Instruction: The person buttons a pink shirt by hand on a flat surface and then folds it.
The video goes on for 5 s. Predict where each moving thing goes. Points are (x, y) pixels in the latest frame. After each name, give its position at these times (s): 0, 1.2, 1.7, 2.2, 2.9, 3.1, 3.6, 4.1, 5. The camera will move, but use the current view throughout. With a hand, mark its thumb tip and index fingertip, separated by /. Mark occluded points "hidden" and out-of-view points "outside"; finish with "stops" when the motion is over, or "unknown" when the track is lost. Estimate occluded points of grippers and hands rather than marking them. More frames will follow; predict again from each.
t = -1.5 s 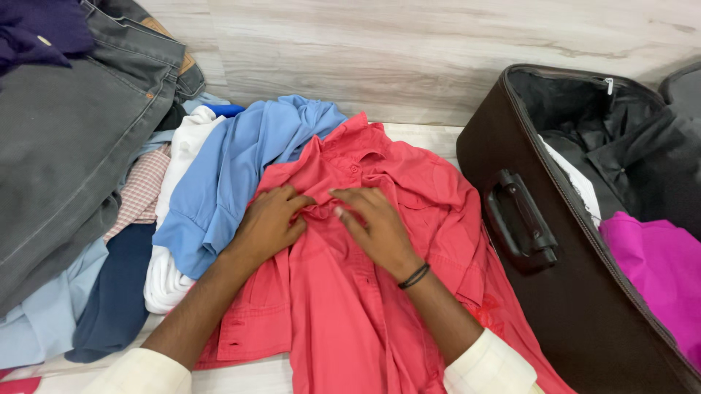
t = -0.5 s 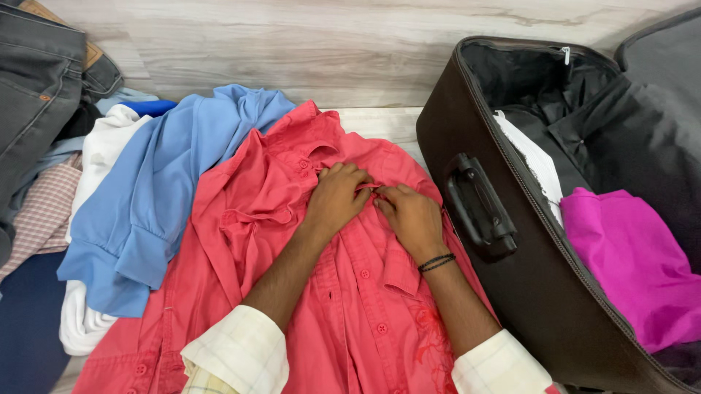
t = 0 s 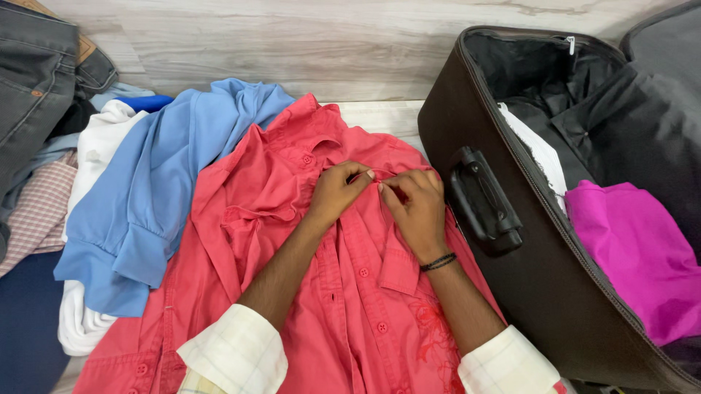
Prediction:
coral-pink button-up shirt: (320, 265) (321, 262) (321, 264) (308, 271) (330, 292) (330, 299) (329, 266) (322, 259) (316, 258)
left hand: (373, 174)/(370, 172) (375, 188)/(382, 166) (378, 202)/(387, 178) (320, 361)/(334, 305) outside outside (318, 260)/(317, 230) (332, 272)/(317, 265) (318, 246)/(317, 249)
right hand: (382, 188)/(388, 186) (385, 187)/(392, 190) (394, 185)/(396, 181) (374, 209)/(374, 189) outside (406, 373)/(398, 354) (355, 246)/(347, 231) (351, 234)/(348, 228) (343, 265)/(342, 259)

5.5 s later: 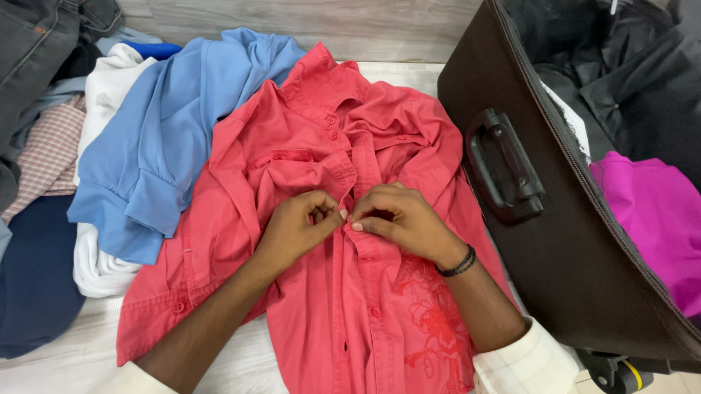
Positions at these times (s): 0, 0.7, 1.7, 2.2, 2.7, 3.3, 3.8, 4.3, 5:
coral-pink button-up shirt: (332, 217) (333, 218) (336, 213) (339, 216) (339, 209) (337, 208) (337, 208) (336, 210) (340, 200)
left hand: (343, 215)/(340, 214) (328, 199)/(342, 212) (302, 223)/(314, 192) (361, 267)/(338, 257) (345, 243)/(345, 237) (337, 234)/(345, 235) (348, 245)/(349, 242) (346, 242)/(354, 230) (327, 235)/(330, 212)
right hand: (358, 229)/(357, 222) (353, 226)/(342, 202) (362, 232)/(363, 179) (382, 254)/(372, 244) (366, 246)/(364, 235) (363, 245)/(364, 236) (358, 255)/(355, 233) (363, 248)/(367, 237) (365, 230)/(359, 198)

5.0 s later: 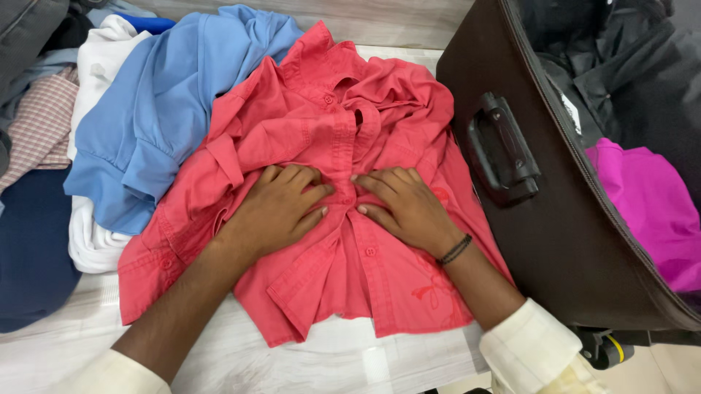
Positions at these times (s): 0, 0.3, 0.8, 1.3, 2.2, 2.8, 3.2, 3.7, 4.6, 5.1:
coral-pink button-up shirt: (337, 181) (338, 186) (333, 179) (320, 171) (323, 175) (324, 175) (323, 174) (323, 175) (322, 173) (334, 171)
left hand: (324, 215)/(327, 193) (337, 245)/(319, 238) (336, 226)/(332, 229) (334, 227)/(335, 228) (319, 227)/(333, 222) (335, 229)/(334, 218) (335, 229)/(335, 215) (337, 233)/(332, 226) (337, 228)/(338, 202) (324, 218)/(332, 202)
right hand: (361, 209)/(356, 178) (381, 239)/(375, 226) (367, 239)/(363, 228) (367, 207)/(365, 199) (351, 231)/(342, 208) (361, 222)/(356, 216) (357, 225)/(345, 203) (349, 232)/(353, 219) (353, 211)/(355, 200) (386, 198)/(376, 180)

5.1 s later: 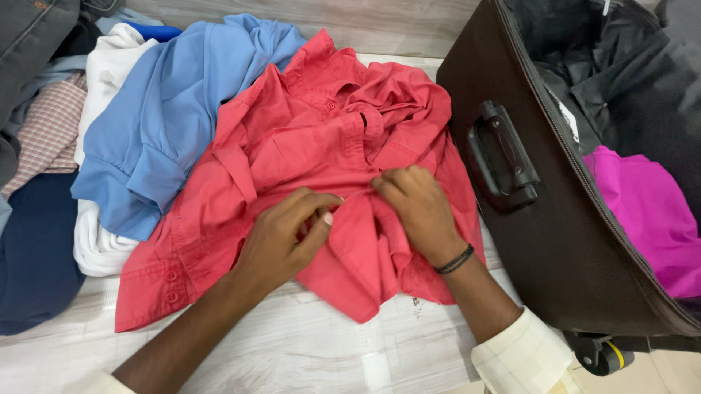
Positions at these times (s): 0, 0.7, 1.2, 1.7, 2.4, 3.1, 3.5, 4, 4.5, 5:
coral-pink button-up shirt: (334, 175) (345, 183) (358, 158) stops
left hand: (324, 222)/(333, 205) (295, 259)/(294, 224) (295, 201)/(299, 168) (301, 225)/(299, 206) (310, 220)/(302, 209) (315, 211)/(304, 204) (312, 213)/(308, 201) stops
right hand: (386, 202)/(377, 184) (409, 186)/(392, 169) (327, 235)/(323, 189) (339, 219)/(332, 202) (335, 207)/(332, 199) (322, 219)/(328, 204) (323, 212)/(330, 200) (329, 209)/(330, 202) (330, 211)/(330, 203) (328, 209)/(330, 197)

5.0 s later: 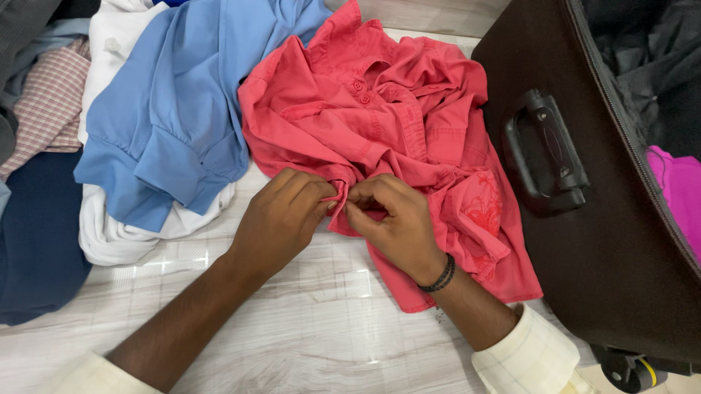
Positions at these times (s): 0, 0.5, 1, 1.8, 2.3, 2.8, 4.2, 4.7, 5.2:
coral-pink button-up shirt: (381, 151) (382, 154) (383, 153) (382, 154) (387, 148) (399, 136) (390, 126) stops
left hand: (331, 205)/(327, 192) (333, 202)/(329, 190) (336, 207)/(329, 184) (332, 210)/(329, 191) (314, 186)/(295, 186) (317, 180)/(319, 162) (351, 158)/(347, 155) (354, 158)/(354, 155) (351, 158)/(347, 154)
right hand: (348, 206)/(351, 194) (345, 206)/(356, 204) (350, 199)/(355, 195) (353, 200)/(352, 196) (369, 172)/(368, 167) (361, 169)/(368, 164) (368, 150)/(368, 144) (369, 152)/(378, 149) (365, 164)/(368, 149)

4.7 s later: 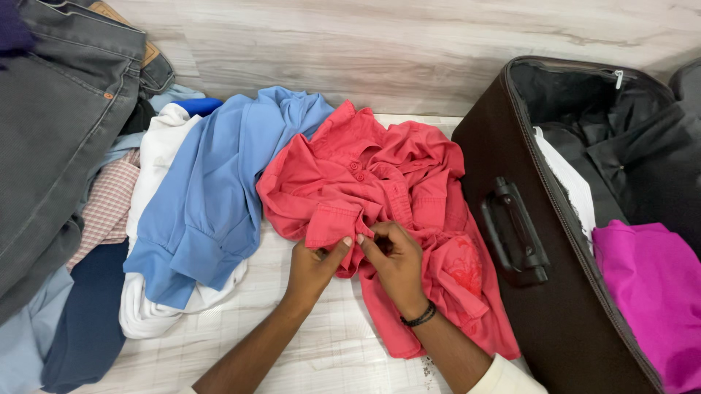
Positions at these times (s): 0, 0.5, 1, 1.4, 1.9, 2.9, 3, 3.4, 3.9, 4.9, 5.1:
coral-pink button-up shirt: (381, 213) (380, 218) (380, 220) (378, 223) (378, 226) (380, 233) (377, 245) (355, 314) (343, 298) (321, 319) (317, 306)
left hand: (350, 243)/(350, 238) (347, 242)/(344, 238) (348, 243)/(345, 237) (351, 258)/(370, 234) (344, 251)/(349, 243) (337, 278)/(347, 250) (314, 308)/(319, 285) (313, 336)/(302, 324) (339, 224)/(327, 185) (300, 293)/(298, 267) (367, 319)/(371, 274)
right hand: (362, 238)/(370, 234) (358, 250)/(360, 236) (353, 255)/(363, 247) (359, 254)/(368, 244) (368, 246)/(375, 243) (362, 268)/(363, 255) (389, 293)/(391, 273) (418, 382)/(426, 333) outside (471, 379)/(467, 355) outside/(494, 393)

